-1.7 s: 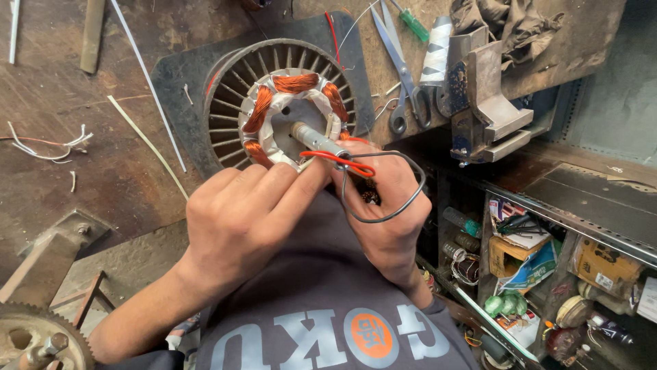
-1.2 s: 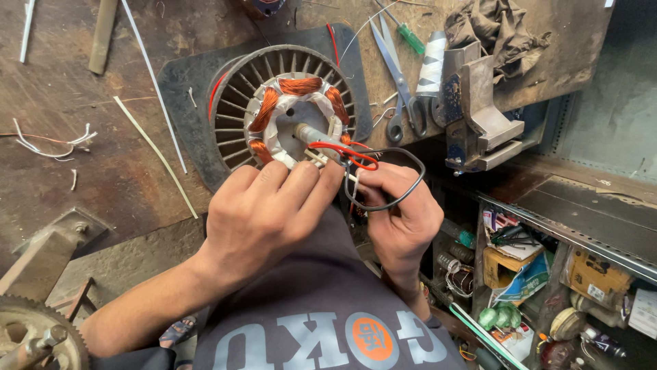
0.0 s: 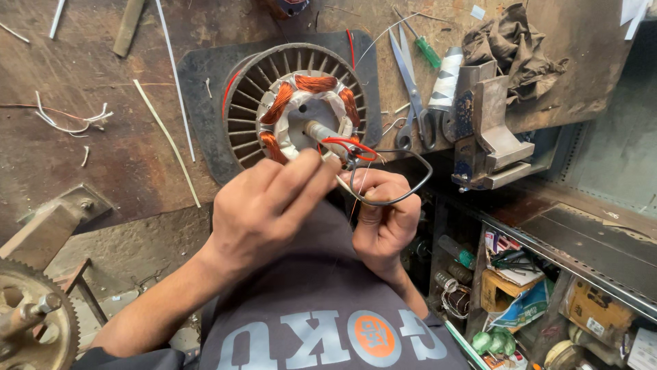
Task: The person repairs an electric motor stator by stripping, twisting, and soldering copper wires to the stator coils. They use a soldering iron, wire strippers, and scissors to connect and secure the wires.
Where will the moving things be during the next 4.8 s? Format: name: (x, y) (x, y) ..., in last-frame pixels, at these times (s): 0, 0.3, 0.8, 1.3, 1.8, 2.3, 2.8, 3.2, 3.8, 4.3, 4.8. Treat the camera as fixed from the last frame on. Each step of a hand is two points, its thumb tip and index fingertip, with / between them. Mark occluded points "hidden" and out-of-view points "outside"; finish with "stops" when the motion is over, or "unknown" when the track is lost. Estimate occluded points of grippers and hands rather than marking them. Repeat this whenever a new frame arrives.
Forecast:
copper-wound motor stator with shaft and lead wires: (309, 121) (310, 117) (310, 114) (313, 98) (316, 100) (307, 106) (312, 109) (310, 109) (310, 105) (310, 107) (320, 107)
left hand: (327, 185)/(335, 161) (329, 189)/(349, 168) (317, 206)/(340, 183) (303, 196)/(325, 173) (302, 194)/(326, 170) (320, 186)/(337, 160) (325, 187)/(344, 157) (324, 188)/(349, 156) (329, 181)/(346, 157) (333, 186)/(344, 162) (342, 183)/(347, 159)
right hand: (365, 197)/(377, 192) (372, 193)/(385, 188) (400, 178)/(407, 169) (372, 199)/(385, 190) (392, 188)/(404, 170) (359, 191)/(355, 178) (353, 192)/(355, 179) (357, 191)/(355, 180) (365, 179)/(371, 171) (353, 170)/(360, 160) (356, 174)/(361, 164)

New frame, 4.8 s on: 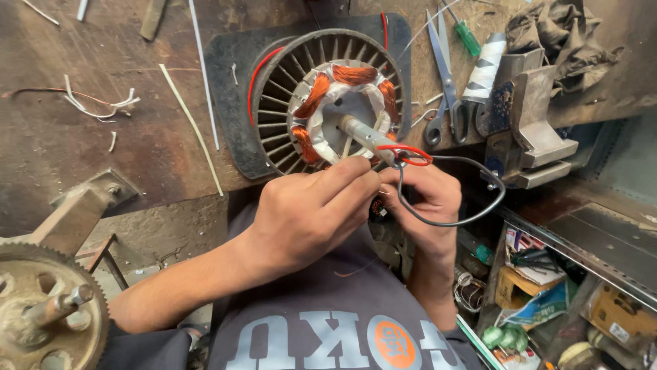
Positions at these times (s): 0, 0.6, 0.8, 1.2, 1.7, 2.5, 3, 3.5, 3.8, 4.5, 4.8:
copper-wound motor stator with shaft and lead wires: (344, 116) (328, 117) (325, 113) (327, 114) (332, 114) (324, 117) (329, 110) (327, 109) (329, 112) stops
left hand: (366, 199)/(373, 177) (362, 193)/(363, 175) (355, 195)/(361, 175) (360, 192)/(366, 170) (357, 199)/(368, 175) (355, 198)/(362, 177) (353, 202)/(366, 181) (354, 201)/(362, 178) (355, 197)/(366, 179) (355, 203)/(367, 183) (355, 207)/(364, 183)
right hand: (379, 184)/(385, 174) (368, 208)/(374, 201) (377, 180)/(386, 171) (373, 215)/(376, 209) (365, 187)/(373, 176) (370, 218)/(375, 211) (367, 196)/(373, 190) (371, 212)/(378, 204) (369, 202)/(379, 197) (366, 199)/(370, 193) (368, 208)/(376, 200)

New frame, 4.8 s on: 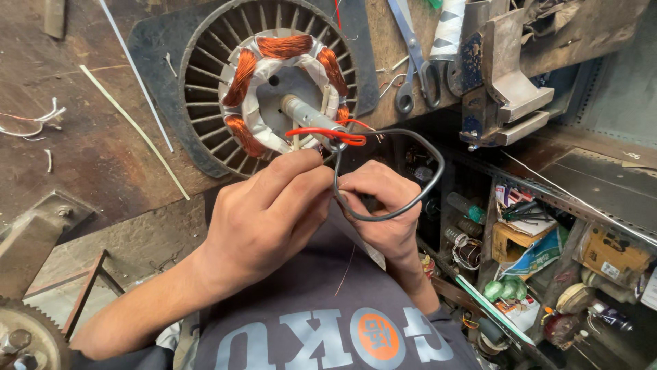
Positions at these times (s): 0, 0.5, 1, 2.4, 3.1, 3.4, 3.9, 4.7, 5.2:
right hand: (341, 193)/(346, 184) (329, 179)/(332, 172) (333, 192)/(338, 185) (333, 201)/(338, 194) (335, 189)/(338, 178) (335, 184)/(339, 176) (333, 183)/(338, 176) (346, 186)/(349, 176) (345, 182)/(357, 171)

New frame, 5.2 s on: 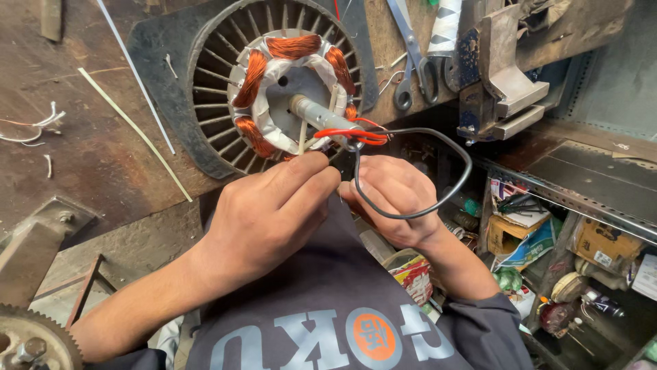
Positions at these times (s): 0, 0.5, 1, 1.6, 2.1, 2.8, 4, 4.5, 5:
copper-wound motor stator with shaft and lead wires: (294, 96) (290, 101) (288, 94) (292, 95) (283, 101) (282, 101) (303, 130) (290, 120) (290, 120)
large metal scissors: (413, 52) (413, 52) (413, 52) (417, 56) (388, 167) (346, 186) (420, 48) stops
left hand: (320, 196)/(330, 173) (320, 202)/(329, 178) (314, 199)/(330, 176) (311, 200)/(336, 181) (327, 198)/(332, 182) (324, 198)/(327, 183) (313, 216)/(329, 198) (287, 204)/(309, 187) (289, 208)/(310, 190)
right hand: (346, 182)/(358, 171) (343, 204)/(347, 196) (367, 154)/(359, 153) (414, 101)/(428, 79) (341, 203)/(372, 154) (331, 192)/(351, 169) (369, 170)/(351, 163) (350, 178)/(337, 175) (350, 188)/(334, 181)

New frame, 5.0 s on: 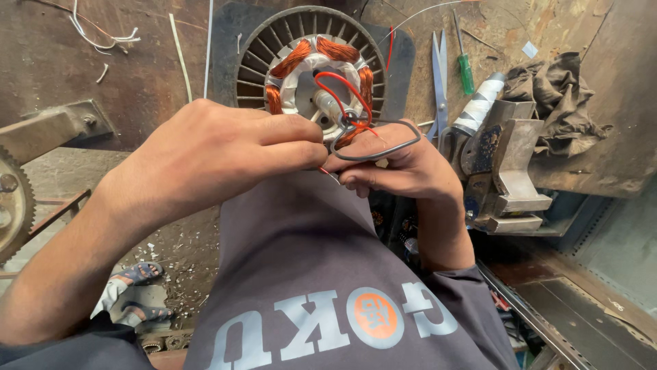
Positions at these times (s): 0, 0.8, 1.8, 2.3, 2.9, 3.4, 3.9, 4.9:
copper-wound motor stator with shaft and lead wires: (319, 89) (314, 92) (314, 92) (316, 87) (313, 95) (310, 92) (308, 89) (305, 81)
left hand: (287, 164)/(313, 153) (292, 167)/(307, 150) (307, 167)/(311, 150) (310, 164)/(333, 135) (305, 172)/(330, 155) (305, 178)/(317, 162) (290, 152)/(279, 134) (299, 144)/(280, 112)
right hand: (346, 178)/(334, 165) (333, 179)/(338, 160) (344, 166)/(354, 154) (348, 161)/(359, 152) (349, 162)/(357, 148) (338, 167)/(346, 144) (337, 163)/(347, 151) (333, 153)/(343, 137)

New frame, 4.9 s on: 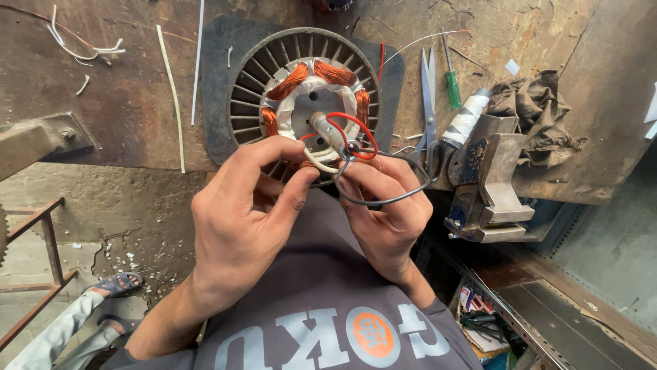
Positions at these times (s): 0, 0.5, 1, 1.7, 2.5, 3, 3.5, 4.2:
copper-wound motor stator with shaft and lead wires: (316, 111) (316, 109) (325, 116) (318, 117) (319, 112) (316, 96) (313, 125) (305, 141)
left hand: (310, 173)/(293, 143) (319, 173)/(301, 137) (316, 182)/(314, 159) (309, 186)/(318, 159) (303, 177)/(324, 153) (303, 161)/(327, 131) (300, 177)/(315, 161) (298, 183)/(316, 167)
right hand: (339, 178)/(351, 165) (322, 186)/(347, 169) (344, 181)/(352, 167) (343, 172)/(359, 139) (345, 165)/(359, 138) (336, 133)/(344, 121) (401, 177)/(410, 171) (379, 147)/(395, 135)

